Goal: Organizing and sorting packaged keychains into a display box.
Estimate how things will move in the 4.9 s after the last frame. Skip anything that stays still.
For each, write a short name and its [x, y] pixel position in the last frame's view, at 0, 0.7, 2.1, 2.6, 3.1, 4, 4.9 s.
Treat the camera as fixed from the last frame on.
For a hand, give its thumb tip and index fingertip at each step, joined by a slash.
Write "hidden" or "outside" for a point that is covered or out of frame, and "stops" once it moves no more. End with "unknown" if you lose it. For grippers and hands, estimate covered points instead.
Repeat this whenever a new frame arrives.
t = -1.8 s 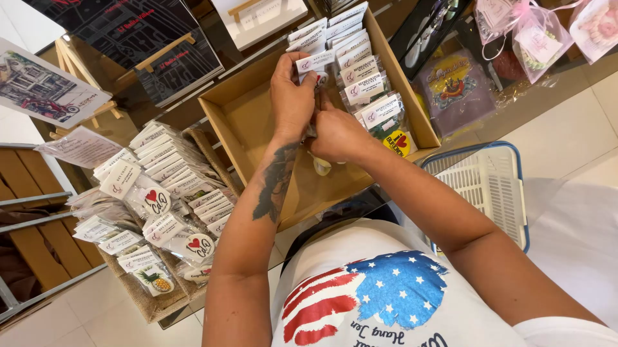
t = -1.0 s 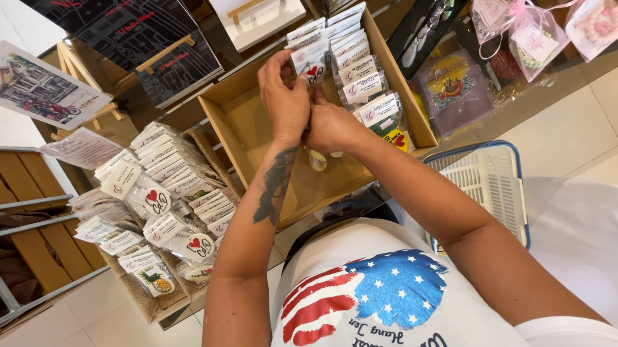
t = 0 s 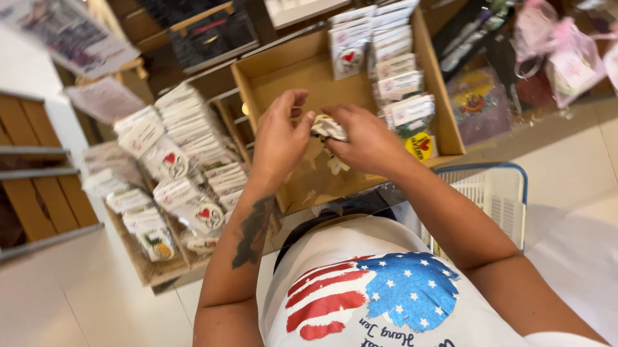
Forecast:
white and yellow cloth: [329, 138] [264, 172] [339, 159] [343, 147] [341, 148] [344, 139] [251, 185]
packaged I love CdO keychain: [193, 206] [189, 204] [318, 85] [357, 68] [358, 69] [361, 52] [361, 52]
left hand: [313, 117]/[306, 94] [174, 202]/[161, 181] [312, 87]/[307, 67] [349, 73]/[349, 47] [344, 72]/[344, 56] [328, 99]/[330, 83] [181, 201]/[162, 183]
right hand: [334, 144]/[326, 111] [255, 172]/[246, 143] [340, 165]/[331, 140] [345, 148]/[348, 126] [340, 145]/[343, 127] [341, 145]/[335, 110] [243, 191]/[229, 169]

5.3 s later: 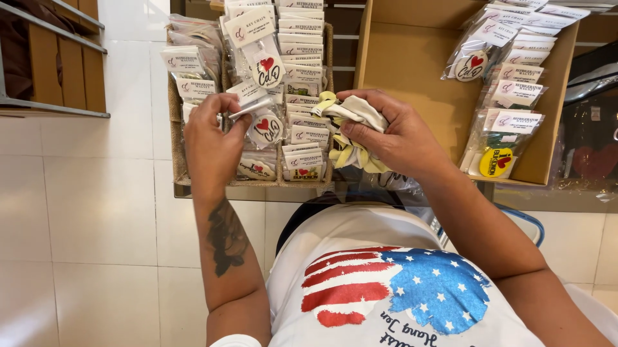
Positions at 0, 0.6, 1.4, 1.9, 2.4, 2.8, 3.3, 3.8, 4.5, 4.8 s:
white and yellow cloth: [353, 128] [366, 136] [428, 161] [427, 160] [430, 160] [428, 160] [442, 143] [424, 134] [375, 133] [380, 133]
packaged I love CdO keychain: [259, 116] [350, 71] [459, 78] [458, 84] [459, 81] [454, 89] stops
left hand: [249, 118]/[242, 113] [337, 56]/[323, 46] [462, 65]/[465, 52] [458, 71]/[462, 56] [450, 69]/[453, 48] [451, 70]/[452, 49] [432, 96]/[433, 78] [412, 95]/[416, 73] [275, 73]/[229, 54] [246, 69]/[229, 58]
right hand: [342, 131]/[338, 104] [360, 150]/[358, 121] [430, 167]/[428, 139] [428, 166]/[427, 139] [431, 166]/[431, 141] [431, 166]/[429, 139] [437, 149]/[438, 125] [418, 147]/[419, 121] [378, 146]/[374, 122] [379, 146]/[377, 120]

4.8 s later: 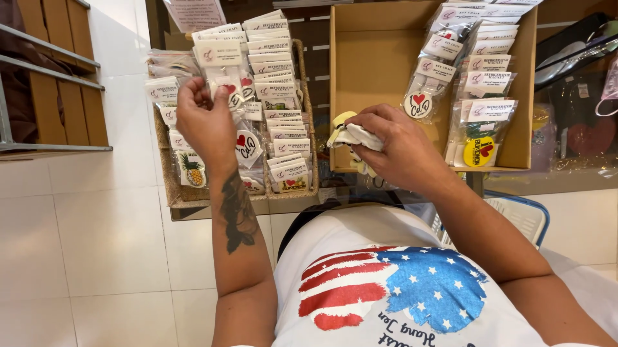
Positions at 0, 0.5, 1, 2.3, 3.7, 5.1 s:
white and yellow cloth: [354, 137] [367, 113] [414, 146] [406, 157] [405, 151] [409, 145]
packaged I love CdO keychain: [223, 72] [280, 62] [416, 86] [438, 83] [436, 79] [436, 77]
left hand: [222, 89]/[205, 81] [278, 88]/[262, 79] [400, 98]/[398, 87] [426, 65]/[413, 66] [426, 83]/[415, 56] [425, 82]/[413, 52]
right hand: [355, 150]/[350, 125] [357, 126]/[357, 94] [418, 152]/[417, 130] [418, 154]/[424, 136] [417, 150]/[426, 127] [418, 145]/[428, 121]

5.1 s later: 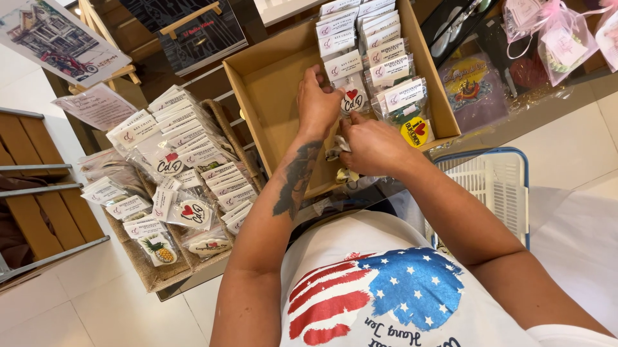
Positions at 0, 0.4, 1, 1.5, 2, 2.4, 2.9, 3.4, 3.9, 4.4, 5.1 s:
white and yellow cloth: [343, 157] [335, 143] [257, 187] [221, 196] [222, 197] [247, 183] [357, 153] [365, 153] [362, 152] [360, 153] [358, 155]
packaged I love CdO keychain: [348, 84] [353, 68] stops
packaged I love CdO keychain: [183, 207] [183, 207] [175, 197] [170, 206] [181, 184] [214, 148] [326, 105] [366, 90] [364, 84] [360, 83] [358, 87]
left hand: [339, 93]/[318, 69] [318, 124]/[316, 98] [173, 202]/[153, 185] [163, 204]/[160, 202] [177, 193]/[150, 168] [217, 160]/[190, 128] [320, 113]/[316, 88] [349, 93]/[353, 75] [348, 95]/[339, 66] [347, 99]/[333, 72] [353, 104]/[332, 81]
right hand: [349, 156]/[352, 129] [327, 151]/[325, 120] [265, 197]/[247, 178] [221, 210]/[210, 183] [239, 205]/[211, 199] [257, 195]/[237, 182] [366, 162]/[357, 141] [371, 154]/[368, 134] [366, 147]/[364, 138] [365, 147]/[370, 139] [358, 147]/[366, 141]

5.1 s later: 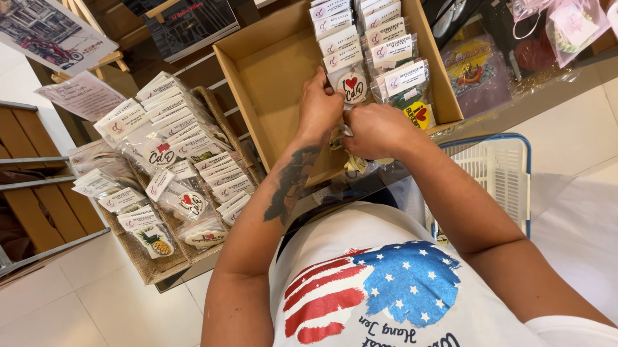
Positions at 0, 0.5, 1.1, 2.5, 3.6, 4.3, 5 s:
white and yellow cloth: [348, 149] [349, 137] [280, 162] [237, 174] [366, 137] [316, 152] [293, 164]
packaged I love CdO keychain: [179, 196] [179, 196] [179, 196] [200, 156] [362, 89] [356, 91] [356, 91]
bunch of packaged CdO keychains: [145, 141] [145, 141] [145, 141] [145, 141] [145, 141] [153, 153] [144, 153]
left hand: [344, 95]/[323, 70] [342, 103]/[318, 71] [206, 167]/[195, 143] [205, 176]/[176, 138] [340, 86]/[350, 70] [160, 173]/[122, 169] [150, 174]/[140, 172]
right hand: [347, 141]/[357, 135] [348, 139]/[354, 126] [281, 168]/[266, 149] [260, 191]/[223, 171] [372, 141]/[369, 125] [319, 154]/[310, 135] [296, 167]/[283, 148]

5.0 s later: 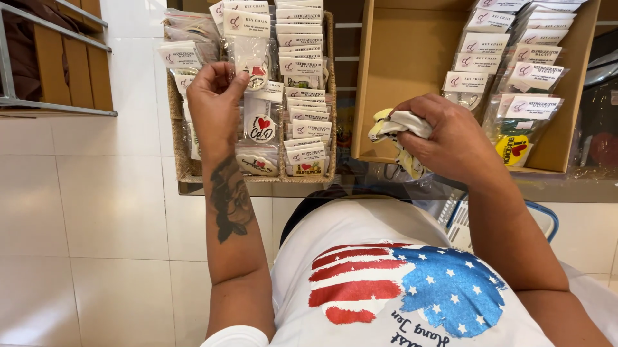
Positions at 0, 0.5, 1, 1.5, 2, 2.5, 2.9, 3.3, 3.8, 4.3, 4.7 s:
white and yellow cloth: [401, 135] [406, 137] [425, 143] [443, 137] [419, 132] [408, 127] [409, 125] [412, 122] [402, 126] [405, 125] [396, 118]
bunch of packaged CdO keychains: [247, 53] [191, 46] [404, 39] [440, 38] [433, 37] [438, 39] [437, 48] stops
packaged I love CdO keychain: hidden [247, 46] [247, 46] [247, 46] [247, 46] [247, 46] [247, 46] [247, 46] [253, 34] [260, 33] [240, 41]
left hand: [247, 77]/[239, 70] [194, 75]/[177, 57] [398, 73]/[400, 48] [424, 59]/[428, 38] [416, 55]/[421, 30] [418, 41]/[416, 31] [415, 66]/[411, 44] [353, 75]/[354, 42] [260, 66]/[233, 52] [259, 51]/[252, 52] [237, 64]/[232, 60]
right hand: [404, 139]/[400, 115] [409, 139]/[406, 118] [431, 146]/[426, 125] [450, 139]/[450, 120] [424, 128]/[430, 83] [412, 130]/[420, 85] [415, 128]/[414, 84] [420, 130]/[418, 86] [409, 134]/[396, 104] [411, 132]/[400, 105] [398, 129]/[390, 102]

